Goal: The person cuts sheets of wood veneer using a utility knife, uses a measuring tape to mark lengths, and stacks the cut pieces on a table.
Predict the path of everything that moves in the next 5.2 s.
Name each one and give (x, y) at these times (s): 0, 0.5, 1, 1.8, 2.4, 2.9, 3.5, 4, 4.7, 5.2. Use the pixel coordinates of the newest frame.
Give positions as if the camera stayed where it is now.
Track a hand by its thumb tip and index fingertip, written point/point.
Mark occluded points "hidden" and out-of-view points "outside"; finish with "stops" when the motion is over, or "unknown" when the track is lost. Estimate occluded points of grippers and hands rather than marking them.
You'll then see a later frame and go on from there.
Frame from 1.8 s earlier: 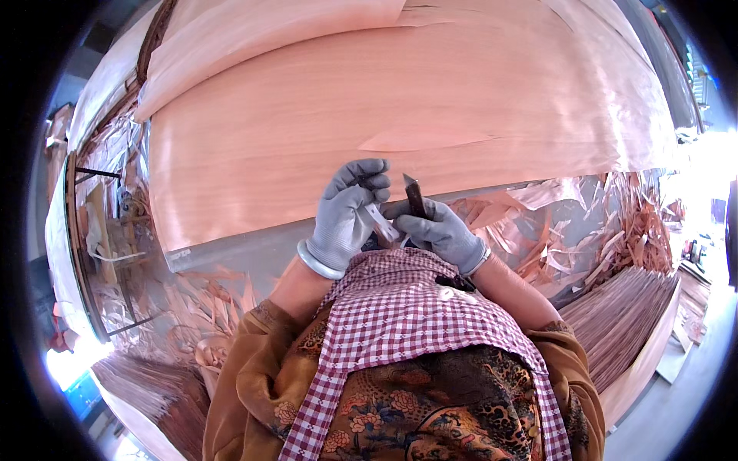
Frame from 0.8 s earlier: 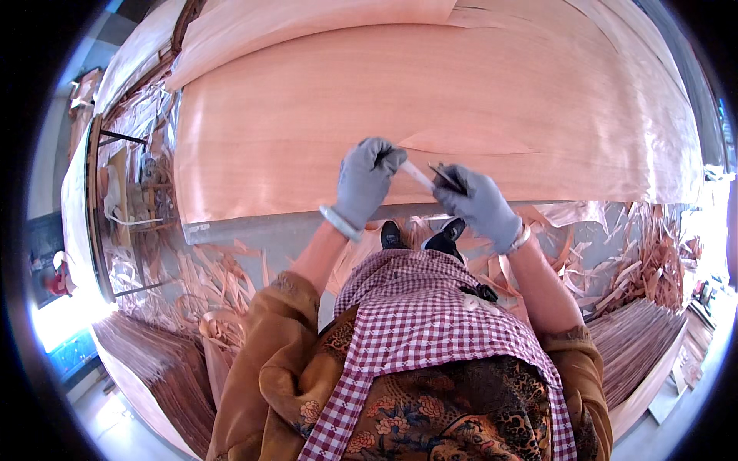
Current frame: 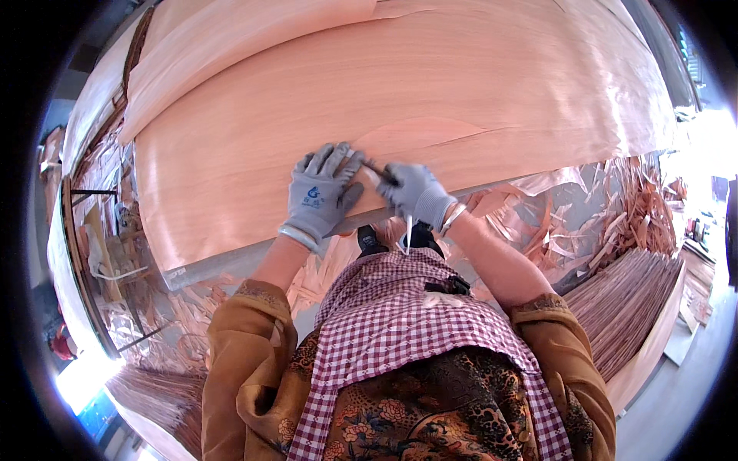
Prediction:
black utility knife: (381, 173) (500, 121) (490, 129) (452, 120) (443, 146) (443, 182) (492, 150) (572, 163) (612, 147) (576, 112)
white perforated tape strip: (408, 228) (493, 149) (488, 161) (451, 150) (425, 151) hidden hidden (563, 163) (603, 147) (561, 141)
large veneer sheet with cracks: (386, 104) (386, 104) (386, 104) (386, 104) (386, 104) (386, 104) (386, 104) (386, 104) (456, 69) (430, 70)
left hand: (356, 188)/(359, 157) (429, 171)/(434, 138) (446, 166)/(450, 136) (381, 139)/(386, 110) (397, 151)/(402, 121) (434, 181)/(437, 152) (474, 168)/(488, 141) (424, 209)/(432, 159) (402, 86)/(394, 87) (378, 45)/(374, 21)
right hand: (381, 190)/(391, 189) (491, 138)/(488, 134) (484, 145)/(482, 142) (445, 135)/(442, 135) (433, 167)/(436, 170) (442, 189)/(449, 192) (487, 159)/(489, 168) (564, 171)/(561, 172) (603, 153)/(597, 144) (569, 101)/(566, 100)

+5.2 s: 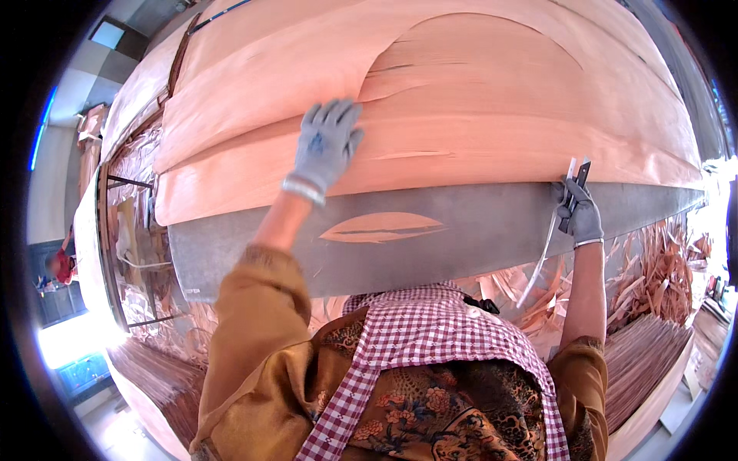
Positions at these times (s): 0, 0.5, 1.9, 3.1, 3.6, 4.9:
black utility knife: (575, 194) (579, 186) (558, 291) (549, 270) (532, 234) (542, 374)
white perforated tape strip: (553, 225) (559, 218) (549, 278) (530, 270) (514, 242) (506, 354)
large veneer sheet with cracks: (432, 138) (439, 137) (441, 235) (371, 267) stops
veneer sheet with curved cutout: (306, 69) (306, 69) (306, 69) (472, 36) (368, 100) (391, 86)
left hand: (360, 133)/(357, 107) (374, 163)/(370, 155) (286, 291)/(293, 271) (216, 45)/(202, 29) (379, 148)/(378, 120) (332, 100)/(330, 74)
right hand: (570, 181)/(567, 180) (571, 177)/(569, 176) (548, 288)/(547, 287) (540, 281)/(538, 274) (528, 248)/(525, 245) (523, 375)/(523, 369)

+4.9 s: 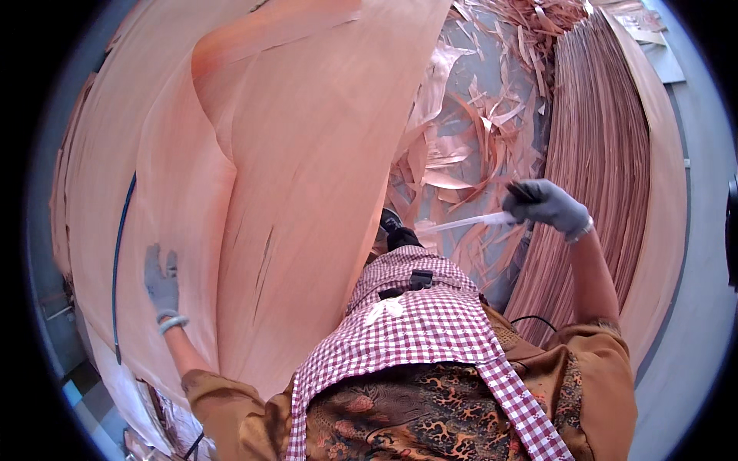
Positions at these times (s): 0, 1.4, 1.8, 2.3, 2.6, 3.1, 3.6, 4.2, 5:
black utility knife: (522, 192) (410, 187) (365, 155) (322, 141) (303, 93) (312, 145) (309, 152) (259, 139) (299, 133)
veneer sheet with curved cutout: (184, 196) (80, 252) (192, 265) (207, 291) (185, 291) (215, 304) (202, 306) (193, 322) (203, 320)
left hand: (171, 258)/(152, 247) (102, 405)/(98, 403) (228, 357)/(221, 355) (245, 361)/(241, 358) (207, 379)/(205, 375) (248, 385)/(242, 382) (234, 397)/(225, 395) (234, 351)/(228, 349) (243, 359)/(230, 356)
right hand: (509, 215)/(504, 210) (429, 203)/(417, 194) (362, 179)/(361, 172) (333, 128)/(298, 128) (312, 95)/(300, 88) (325, 139)/(310, 134) (316, 146)/(305, 143) (274, 130)/(262, 128) (313, 123)/(295, 121)

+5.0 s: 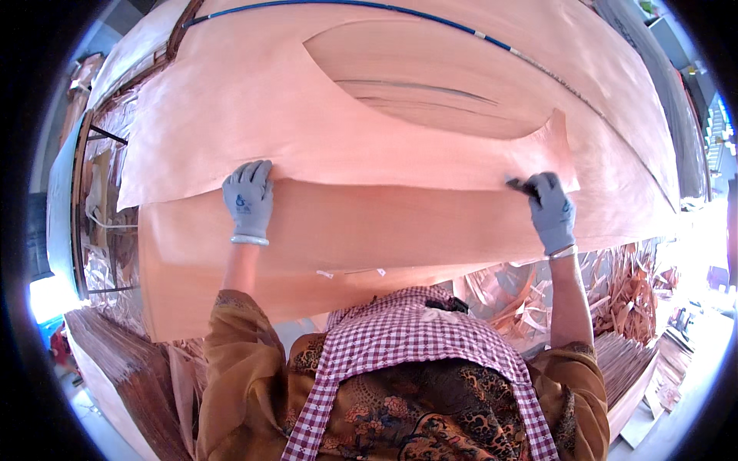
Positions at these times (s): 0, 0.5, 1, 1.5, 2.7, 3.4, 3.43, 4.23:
black utility knife: (522, 187) (566, 157) (545, 184) (632, 81) (576, 149) (296, 90) (295, 90) (400, 116)
veneer sheet with curved cutout: (311, 127) (311, 106) (326, 135) (312, 37) (339, 74) (352, 68) stops
left hand: (263, 180)/(263, 165) (256, 159)/(258, 142) (251, 193)/(250, 166) (205, 135)/(204, 120) (261, 122)/(263, 101) (286, 105)/(273, 89) (286, 105)/(273, 90) (371, 91)/(365, 71)
right hand: (532, 196)/(532, 182) (565, 167)/(566, 155) (551, 188)/(553, 181) (629, 82)/(627, 70) (582, 156)/(580, 141) (311, 97)/(323, 97) (308, 97)/(320, 97) (415, 124)/(426, 124)

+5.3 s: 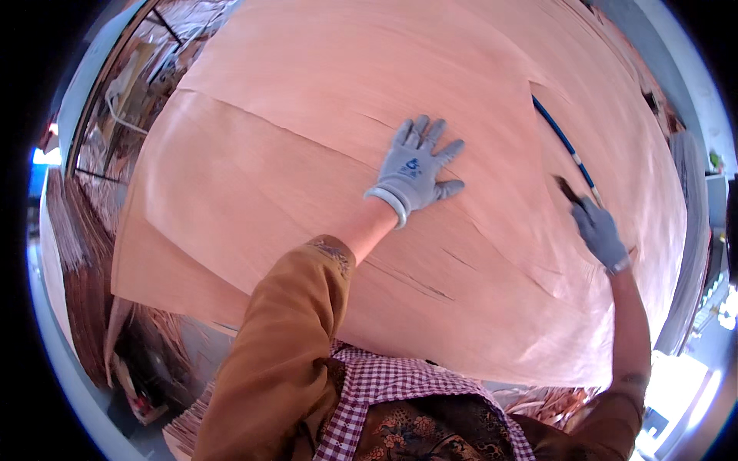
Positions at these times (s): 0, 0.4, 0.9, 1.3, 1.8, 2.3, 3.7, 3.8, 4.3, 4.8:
black utility knife: (568, 191) (380, 113) (504, 160) (568, 266) (589, 274) (597, 277) (606, 205) (609, 207) (476, 282) (487, 259)
long tapered veneer scrap: hidden hidden hidden (548, 280) (570, 295) (544, 319) (544, 296) (545, 294) (473, 346) (435, 362)
right hand: (576, 210)/(579, 209) (409, 116)/(409, 117) (517, 179)/(522, 178) (567, 280)/(571, 282) (587, 282)/(590, 269) (587, 291)/(588, 269) (591, 210)/(586, 211) (590, 208)/(584, 208) (469, 317)/(457, 280) (464, 276)/(465, 277)

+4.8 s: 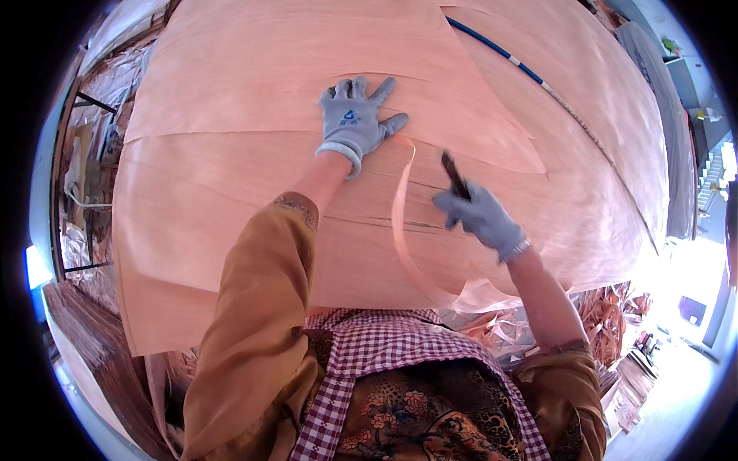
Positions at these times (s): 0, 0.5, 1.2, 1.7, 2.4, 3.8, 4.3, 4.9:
black utility knife: (455, 177) (405, 169) (455, 114) (455, 115) (459, 121) (481, 354) (610, 217) (555, 167)
veneer sheet with curved cutout: (340, 52) (340, 52) (310, 46) (318, 29) (327, 11) outside stops
long tapered veneer scrap: (444, 294) (421, 298) hidden hidden hidden hidden hidden hidden
white perforated tape strip: hidden hidden hidden hidden hidden hidden (572, 270) (534, 228)
left hand: (399, 117)/(388, 82) (400, 122)/(385, 88) (240, 133)/(232, 101) (216, 47)/(210, 49) (244, 36)/(244, 36) (392, 227)/(399, 216) (515, 178)/(519, 171) (531, 177)/(540, 167)
right hand: (439, 200)/(443, 203) (405, 175)/(398, 173) (449, 133)/(456, 125) (449, 134)/(456, 127) (453, 135)/(461, 129) (479, 378)/(474, 366) (592, 234)/(587, 234) (537, 176)/(539, 177)

